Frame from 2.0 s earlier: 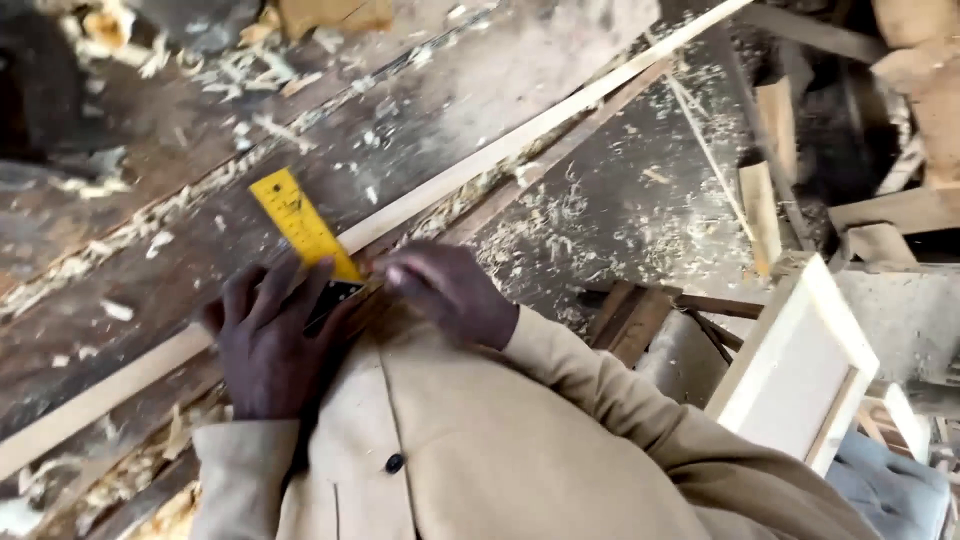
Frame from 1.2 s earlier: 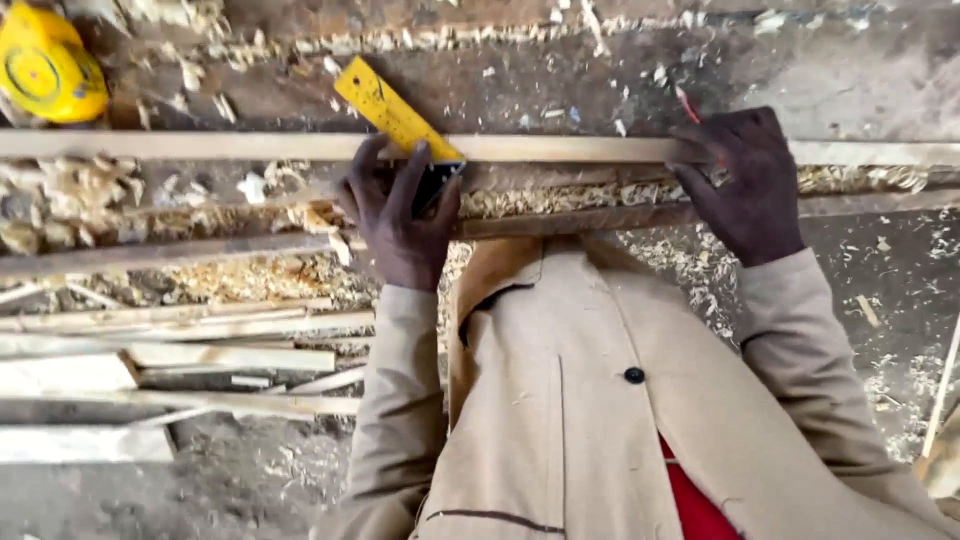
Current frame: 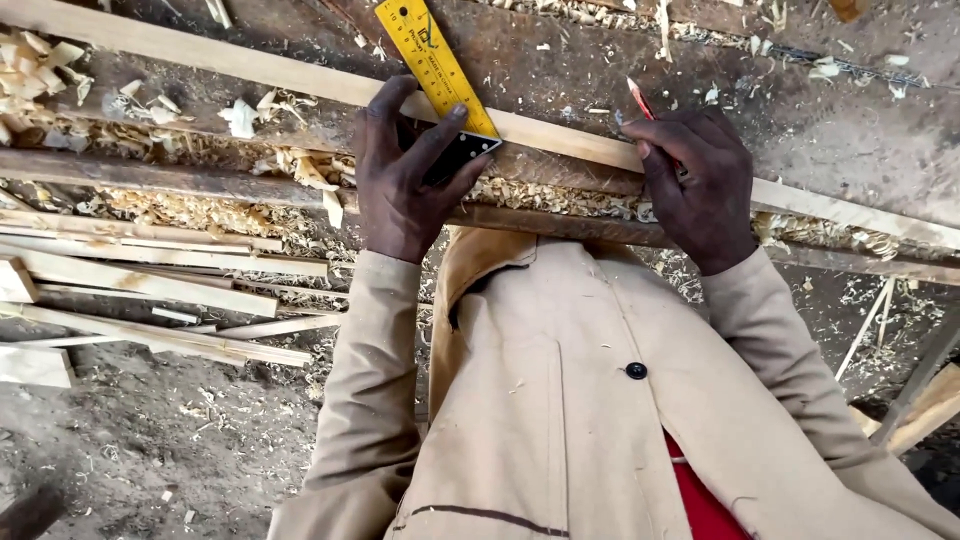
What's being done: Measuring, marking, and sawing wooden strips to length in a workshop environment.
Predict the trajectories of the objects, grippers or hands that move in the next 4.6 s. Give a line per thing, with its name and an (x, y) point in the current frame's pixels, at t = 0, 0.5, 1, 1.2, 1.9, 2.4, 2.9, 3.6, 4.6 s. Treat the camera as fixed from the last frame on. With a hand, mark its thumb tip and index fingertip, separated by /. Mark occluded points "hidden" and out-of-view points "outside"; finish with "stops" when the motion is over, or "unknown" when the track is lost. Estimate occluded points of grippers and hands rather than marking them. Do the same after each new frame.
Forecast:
yellow try square: (447, 90) (449, 94) (454, 92) (457, 96) (454, 95) (452, 92) (452, 90) (452, 84) (395, 67)
red pencil: (642, 105) (641, 109) (638, 107) (637, 105) (640, 101) (640, 93) (521, 128) (505, 132) (746, 146)
long thin wooden strip: (547, 137) (552, 142) (554, 143) (554, 144) (556, 145) (556, 146) (526, 138) (512, 135) (582, 153)
left hand: (491, 155)/(460, 109) (494, 156)/(465, 116) (494, 157)/(464, 119) (502, 156)/(467, 122) (497, 155)/(462, 122) (494, 152)/(461, 123) (497, 152)/(466, 121) (498, 150)/(465, 116) (428, 127)/(411, 121)
right hand: (642, 139)/(628, 128) (641, 142)/(625, 131) (638, 142)/(620, 131) (638, 137)/(621, 128) (642, 132)/(624, 125) (649, 133)/(641, 101) (543, 150)/(524, 117) (528, 163)/(507, 121) (711, 198)/(728, 164)

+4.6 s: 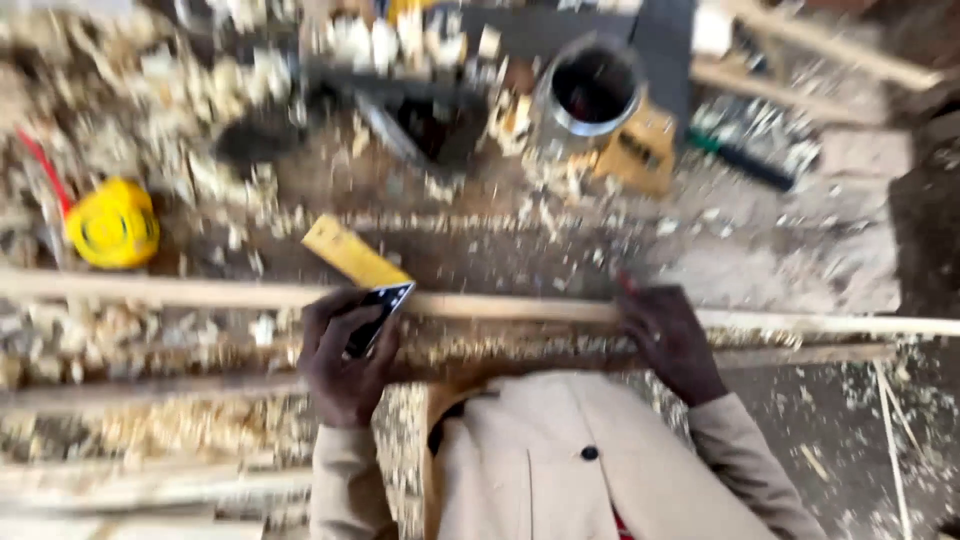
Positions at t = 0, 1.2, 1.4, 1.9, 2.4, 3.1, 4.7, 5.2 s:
yellow try square: (372, 276) (373, 193) (373, 193) (373, 193) (374, 187) (623, 44) (592, 47) (592, 47)
hand saw with wooden handle: (657, 83) (657, 83) (657, 83) (691, 64) (846, 98) (904, 206) (723, 222) (686, 224)
metal hand plane: (405, 117) (405, 117) (405, 117) (405, 117) (405, 117) (405, 117) (404, 105) (286, 89)
long thin wooden strip: (510, 307) (555, 299) (561, 295) (526, 295) (500, 298) stops
left hand: (394, 307)/(382, 305) (543, 321)/(528, 295) (549, 318)/(532, 296) (521, 314)/(488, 292) (411, 239)/(379, 230) (639, 159)/(593, 86) (501, 183)/(519, 149) (375, 145)/(393, 131)
right hand: (619, 323)/(621, 297) (735, 134)/(745, 106) (715, 170)/(731, 140) (635, 180)/(657, 125) (851, 217)/(869, 187) (889, 309)/(912, 286) (812, 382)/(820, 325) unknown

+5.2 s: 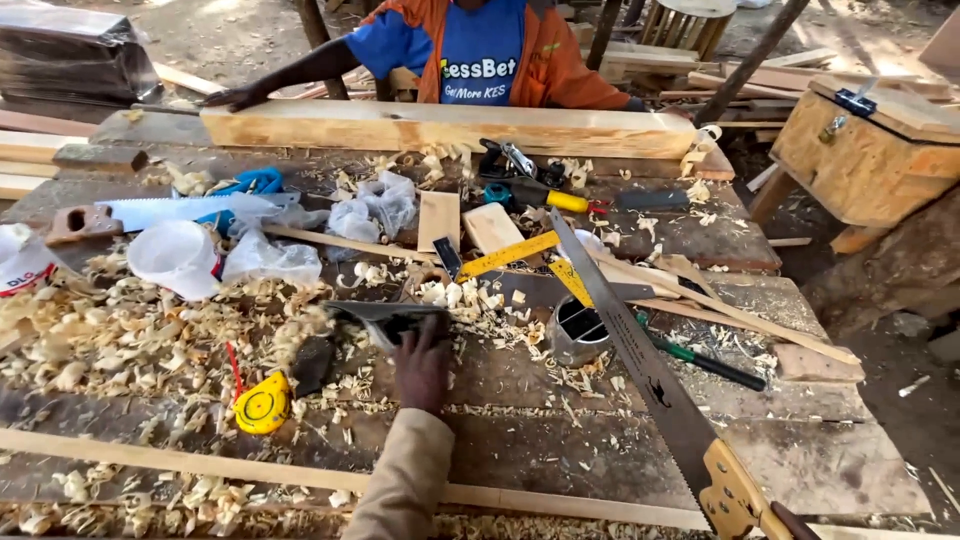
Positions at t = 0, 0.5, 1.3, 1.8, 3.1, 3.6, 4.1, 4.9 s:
hand saw with wooden handle: (653, 402) (629, 404) (604, 532) outside outside outside outside outside
metal hand plane: (384, 322) (315, 334) (315, 334) hidden hidden hidden hidden hidden
long thin wooden strip: (525, 504) (525, 504) (497, 475) (501, 495) (649, 479) (667, 476) (682, 477) (685, 453)
left hand: (443, 353)/(453, 346) (421, 438)/(408, 421) (451, 490)/(449, 476) (478, 489)/(441, 475) (508, 502)/(478, 505) (505, 497)/(473, 498) (505, 498)/(469, 487) (478, 485)/(462, 490)

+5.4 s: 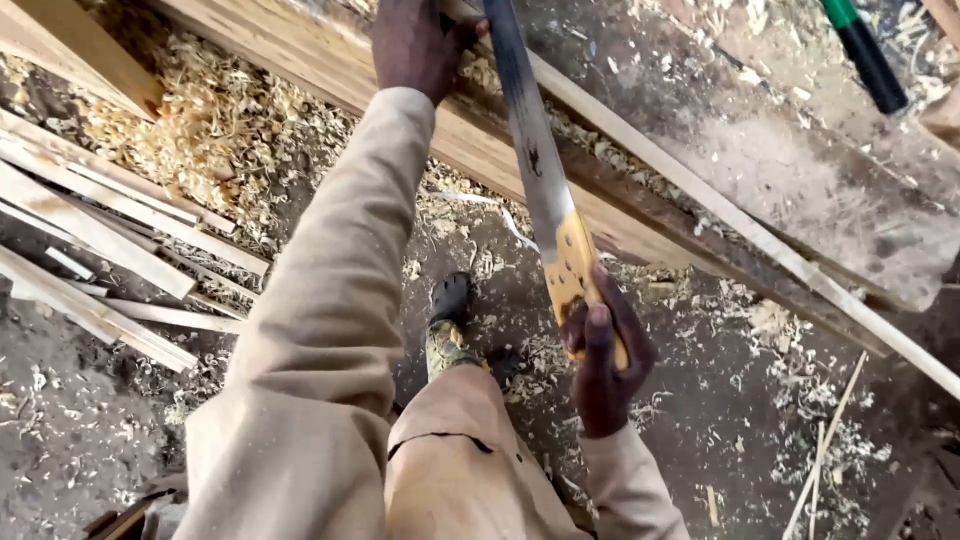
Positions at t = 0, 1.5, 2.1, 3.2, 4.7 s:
hand saw with wooden handle: (540, 165) (509, 50) (520, 97) (517, 53) (528, 108)
long thin wooden strip: (698, 187) (690, 193) (704, 203) (717, 217) (717, 190)
left hand: (489, 23)/outside (459, 16)/outside (484, 30)/outside (476, 34)/outside (475, 6)/outside
right hand: (597, 311)/(591, 278) (563, 211)/(565, 176) (566, 246)/(561, 214) (562, 168)/(557, 130) (576, 272)/(578, 245)

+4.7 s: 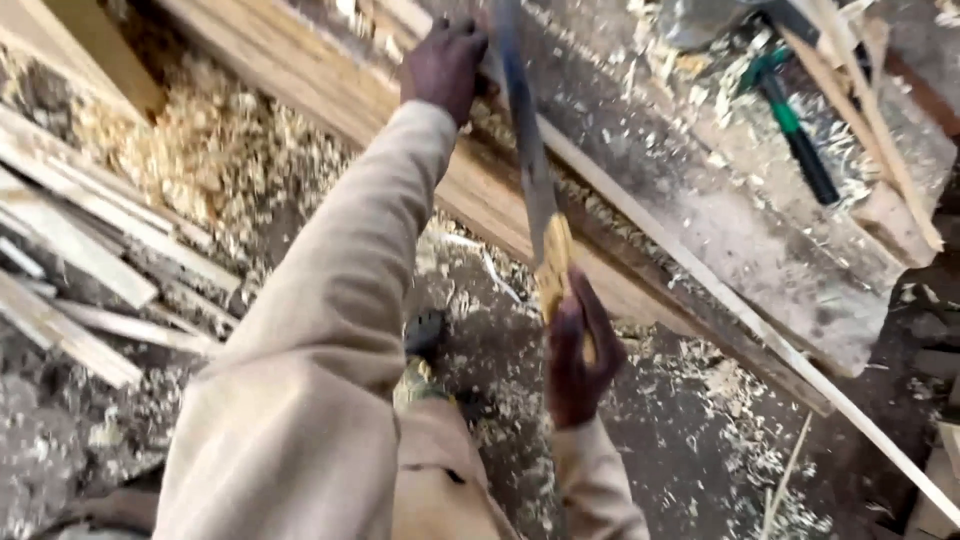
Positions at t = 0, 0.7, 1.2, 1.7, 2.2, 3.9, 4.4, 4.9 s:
hand saw with wooden handle: (535, 172) (546, 250) (538, 156) (538, 134) (545, 174) (609, 45) stops
long thin wooden strip: (690, 262) (691, 274) (707, 282) (720, 304) (716, 297) (607, 187) (531, 368) outside
left hand: (495, 85)/(481, 72) (491, 88)/(485, 64) (495, 101)/(486, 70) (487, 97)/(490, 55) (502, 104)/(490, 78) (502, 109)/(498, 60) unknown
right hand: (571, 315)/(575, 292) (589, 407)/(591, 381) (573, 291)/(579, 263) (577, 247)/(577, 214) (583, 300)/(582, 282) (673, 217)/(702, 211) unknown

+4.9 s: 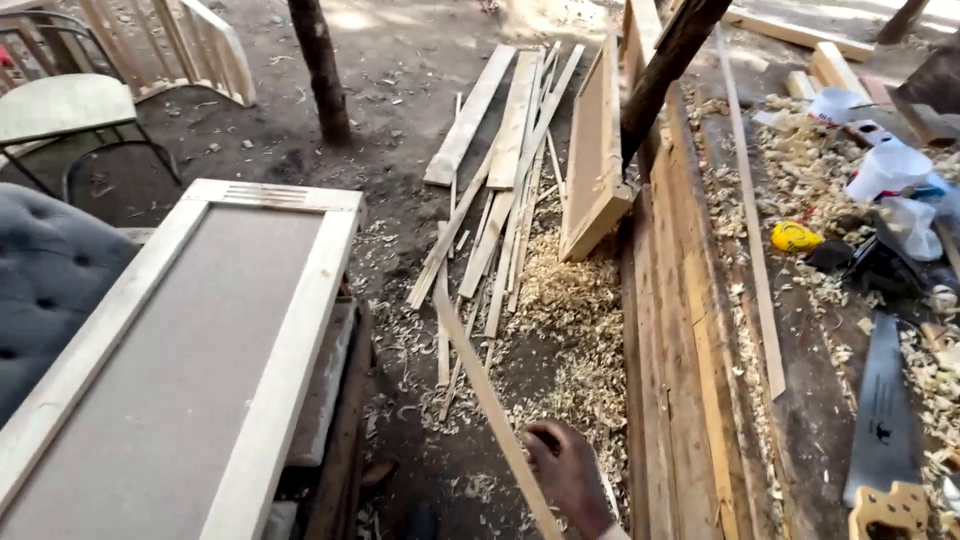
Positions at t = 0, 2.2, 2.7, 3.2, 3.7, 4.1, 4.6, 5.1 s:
long thin wooden strip: (495, 417) hidden (78, 515) (66, 514) outside outside outside outside

